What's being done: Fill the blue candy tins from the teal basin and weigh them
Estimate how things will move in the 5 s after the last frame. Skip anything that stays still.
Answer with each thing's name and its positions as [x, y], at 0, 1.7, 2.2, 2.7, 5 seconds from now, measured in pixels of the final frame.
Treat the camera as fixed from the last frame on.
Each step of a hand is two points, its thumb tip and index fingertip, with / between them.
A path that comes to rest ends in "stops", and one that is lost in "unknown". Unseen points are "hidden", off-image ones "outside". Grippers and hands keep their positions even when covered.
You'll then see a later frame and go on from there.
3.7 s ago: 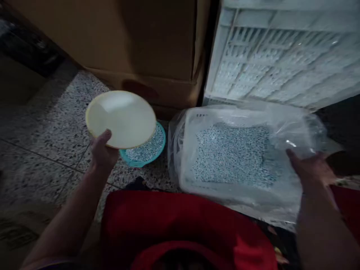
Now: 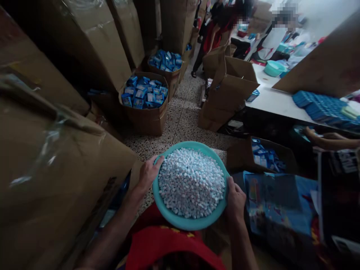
teal basin of white candies: [191, 185] [187, 58] [191, 50] [196, 44] [198, 24]
right hand: [230, 178]/[229, 190] [202, 54]/[204, 60] [205, 46]/[205, 51] [208, 40]/[209, 45] [203, 20]/[204, 24]

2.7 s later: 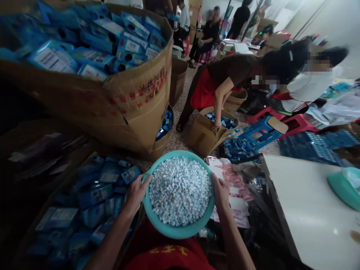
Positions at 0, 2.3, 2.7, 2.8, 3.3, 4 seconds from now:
teal basin of white candies: [179, 194] [184, 71] [196, 56] [197, 54] [195, 46] [200, 37]
right hand: [213, 174]/[217, 186] [193, 61]/[196, 66] [205, 51]/[207, 55] [206, 49]/[208, 53] [205, 43]/[206, 46] [209, 37]/[209, 39]

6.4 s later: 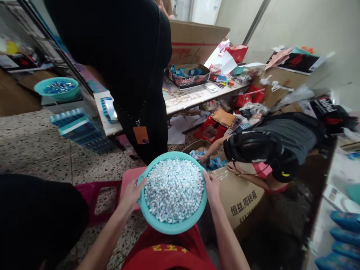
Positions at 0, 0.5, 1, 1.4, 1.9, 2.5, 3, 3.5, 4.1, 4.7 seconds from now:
teal basin of white candies: [173, 192] [184, 151] [190, 128] [191, 116] [190, 103] [193, 98] [189, 100] [192, 99] [194, 93] [192, 95]
left hand: [147, 179]/[146, 181] [168, 141]/[165, 144] [177, 117]/[174, 121] [178, 105]/[175, 109] unknown

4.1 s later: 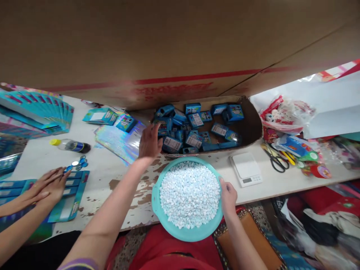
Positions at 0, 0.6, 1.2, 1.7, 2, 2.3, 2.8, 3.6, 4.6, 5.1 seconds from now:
blue candy tin: [163, 126] [164, 129] [220, 193] [256, 186] [246, 193] [239, 187] [236, 194] [251, 196] [231, 186] [233, 185]
left hand: [159, 140]/[157, 127] [165, 138]/[158, 128] [222, 198]/[210, 177] [207, 185]/[199, 178] [199, 181]/[197, 183] [197, 182]/[198, 185] [198, 179]/[199, 182] [209, 174]/[209, 179] [228, 177]/[224, 177] [232, 177]/[228, 177]
right hand: [220, 178]/[222, 190] [221, 178]/[221, 188] [220, 205]/[229, 177] [264, 180]/[241, 171] [251, 189]/[235, 175] [237, 184]/[231, 172] [231, 186]/[227, 181] [249, 192]/[243, 183] [227, 194]/[227, 181] [229, 194]/[228, 179]

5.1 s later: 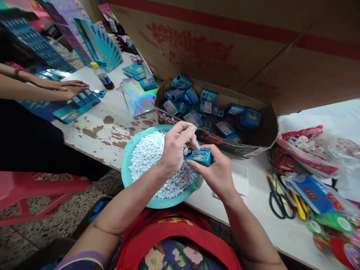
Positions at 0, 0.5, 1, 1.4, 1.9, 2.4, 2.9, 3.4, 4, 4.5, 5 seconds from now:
blue candy tin: [197, 157] [217, 163] [213, 162] [201, 160] [190, 156] [193, 153] [196, 153] [200, 155] [218, 154] [217, 156] [190, 154]
left hand: [196, 127]/[194, 130] [182, 133]/[183, 138] [189, 154]/[184, 154] [179, 135]/[178, 143] [185, 123]/[180, 134] [190, 120]/[184, 132] [193, 120]/[189, 126] [204, 123]/[200, 125] [194, 150]/[192, 145] [186, 144]/[182, 150] [181, 121]/[177, 132]
right hand: [187, 161]/[196, 151] [203, 164]/[213, 153] [204, 165]/[214, 156] [193, 164]/[202, 154] [180, 161]/[190, 150] [182, 157]/[192, 147] [185, 157]/[195, 147] [186, 159]/[197, 146] [208, 158]/[219, 147] [209, 158]/[220, 149] [181, 160]/[190, 148]

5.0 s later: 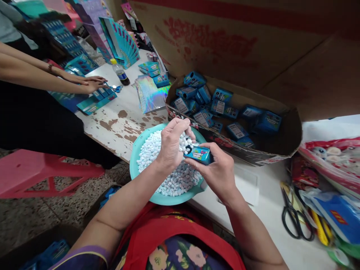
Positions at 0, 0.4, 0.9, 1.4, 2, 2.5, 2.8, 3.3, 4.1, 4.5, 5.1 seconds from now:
blue candy tin: [197, 154] [198, 154] [201, 152] [203, 149] [199, 147] [211, 148] [209, 149] [230, 159] [255, 183] stops
left hand: [190, 120]/[186, 130] [199, 121]/[193, 127] [199, 114]/[192, 122] [198, 105]/[190, 114] [200, 111]/[193, 117] [204, 139]/[200, 142] [195, 132]/[191, 139] [186, 137]/[183, 142] [197, 158]/[188, 152] [192, 143]/[186, 146] [174, 127]/[178, 138]
right hand: [187, 159]/[197, 148] [186, 159]/[197, 147] [189, 157]/[201, 146] [192, 154]/[202, 142] [189, 151]/[199, 140] [200, 150]/[211, 141] [199, 152]/[210, 142] [230, 164]/[240, 153] [260, 189]/[267, 179] [309, 212]/[299, 205] [298, 204]/[286, 195]

